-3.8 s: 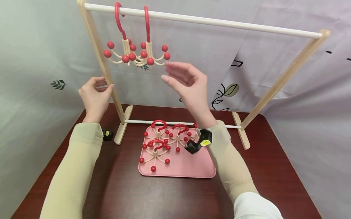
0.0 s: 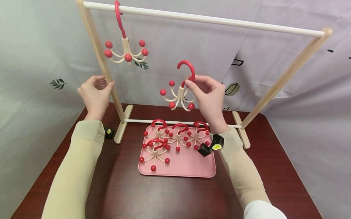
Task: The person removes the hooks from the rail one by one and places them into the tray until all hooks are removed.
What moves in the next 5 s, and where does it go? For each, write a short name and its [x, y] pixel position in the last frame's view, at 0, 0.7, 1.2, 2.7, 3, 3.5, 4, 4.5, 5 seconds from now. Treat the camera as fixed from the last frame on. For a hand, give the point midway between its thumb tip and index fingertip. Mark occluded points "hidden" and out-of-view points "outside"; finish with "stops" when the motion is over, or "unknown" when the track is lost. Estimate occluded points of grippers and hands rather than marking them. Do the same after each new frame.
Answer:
red and cream multi-prong hook: [181, 91] [184, 115] [184, 136] [180, 159] stops
right hand: [184, 78] [188, 105] [187, 128] [182, 154] [182, 154] [184, 153] [188, 140] [188, 119] [174, 92]

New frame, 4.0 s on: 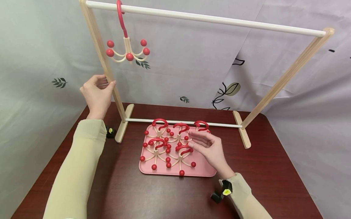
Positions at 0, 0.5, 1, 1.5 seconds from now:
right hand: [189, 139] [189, 118] [176, 91] [157, 61]

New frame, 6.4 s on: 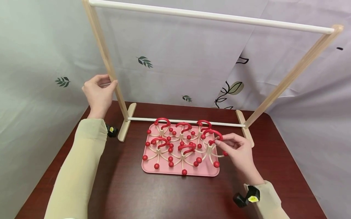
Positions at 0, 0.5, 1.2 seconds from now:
red and cream multi-prong hook: [210, 149] [211, 156] [209, 159]
right hand: [217, 141] [216, 148] [216, 153]

